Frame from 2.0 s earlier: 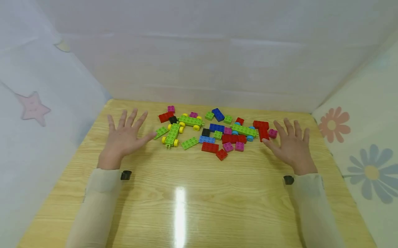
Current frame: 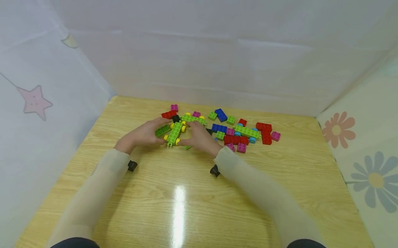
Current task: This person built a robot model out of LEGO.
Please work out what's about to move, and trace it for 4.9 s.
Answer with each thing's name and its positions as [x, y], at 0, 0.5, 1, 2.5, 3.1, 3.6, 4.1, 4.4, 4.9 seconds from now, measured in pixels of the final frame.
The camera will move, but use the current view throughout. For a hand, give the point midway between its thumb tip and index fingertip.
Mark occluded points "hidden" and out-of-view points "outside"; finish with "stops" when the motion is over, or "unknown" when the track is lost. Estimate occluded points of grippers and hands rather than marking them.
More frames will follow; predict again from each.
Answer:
green LEGO car base with yellow wheels: [175, 133] [175, 133] [175, 133] [176, 135] [181, 141] [198, 162] [201, 168] stops
left hand: [164, 131] [165, 132] [165, 132] [166, 133] [170, 143] [186, 162] [190, 168] stops
right hand: [177, 133] [175, 133] [175, 133] [175, 135] [179, 142] [196, 163] [199, 168] stops

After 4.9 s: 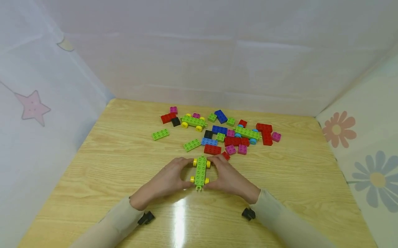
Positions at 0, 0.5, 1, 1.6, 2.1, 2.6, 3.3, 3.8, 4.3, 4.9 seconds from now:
left hand: [189, 173] [189, 173] [189, 173] [189, 181] stops
right hand: [199, 172] [199, 171] [198, 171] [198, 170] [197, 170] [207, 160] [240, 147] [240, 148] [239, 150] [238, 151]

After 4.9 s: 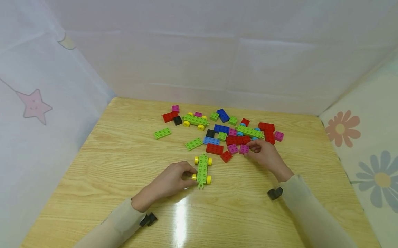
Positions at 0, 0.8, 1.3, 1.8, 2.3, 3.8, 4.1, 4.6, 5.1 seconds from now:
pink square LEGO brick: [244, 149] [238, 149] [221, 155] [208, 159] [205, 160] [203, 163] stops
left hand: [192, 179] [193, 178] [193, 178] [193, 178] [193, 179] [192, 178] [193, 165] [198, 163] [198, 163]
right hand: [241, 151] [234, 152] [217, 156] [203, 160] [200, 162] stops

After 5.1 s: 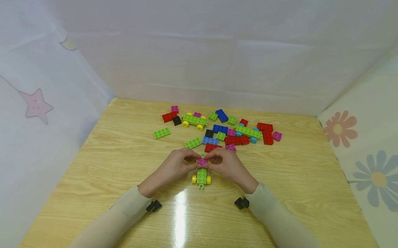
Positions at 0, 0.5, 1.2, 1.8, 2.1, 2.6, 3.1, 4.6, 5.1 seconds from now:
right hand: [199, 163] [198, 163] [198, 163] [198, 162] [200, 159] [208, 153] [217, 145] [191, 139] [187, 143]

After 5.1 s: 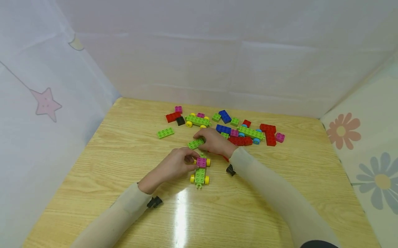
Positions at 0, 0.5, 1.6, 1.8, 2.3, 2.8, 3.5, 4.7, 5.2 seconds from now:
flat green 2x4 LEGO plate: [197, 143] [196, 144] [207, 149] [207, 152] [205, 159] [204, 160] [204, 161] [201, 163] [201, 162]
left hand: [194, 164] [194, 163] [192, 151] [193, 154] [194, 158] [193, 158] [193, 157] [191, 159] [193, 163]
right hand: [191, 143] [191, 143] [201, 150] [201, 153] [199, 160] [198, 162] [199, 163] [196, 163] [196, 164]

